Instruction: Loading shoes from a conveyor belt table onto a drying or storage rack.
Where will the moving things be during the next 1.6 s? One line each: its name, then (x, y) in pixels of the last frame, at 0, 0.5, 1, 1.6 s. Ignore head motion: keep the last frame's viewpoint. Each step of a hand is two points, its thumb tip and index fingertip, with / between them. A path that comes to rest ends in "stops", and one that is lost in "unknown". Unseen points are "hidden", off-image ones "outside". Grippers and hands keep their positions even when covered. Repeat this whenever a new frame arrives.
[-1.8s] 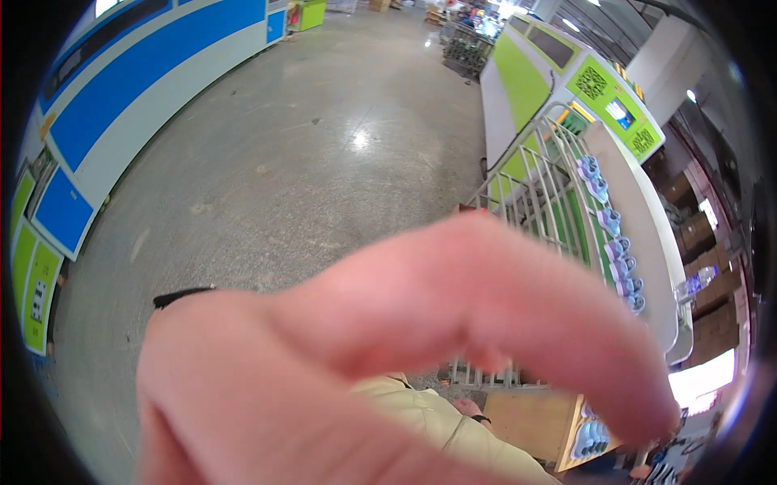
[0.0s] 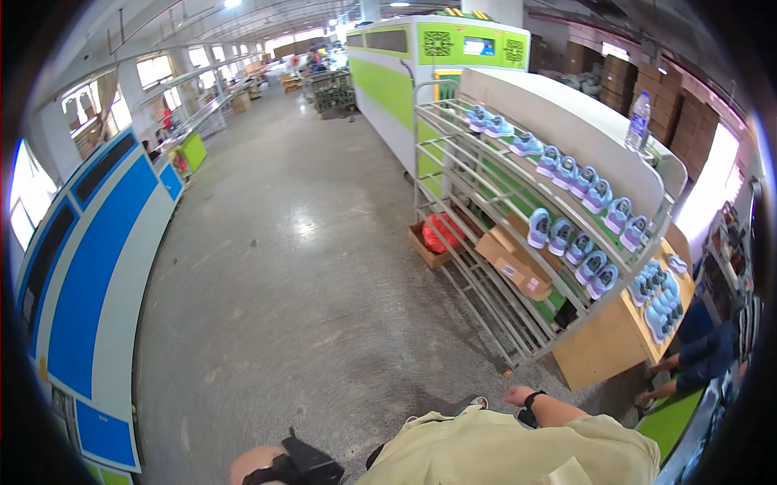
right hand: (503, 401)/(507, 400) (506, 393)/(510, 393) (528, 402)/(530, 404) (552, 414)/(552, 412)

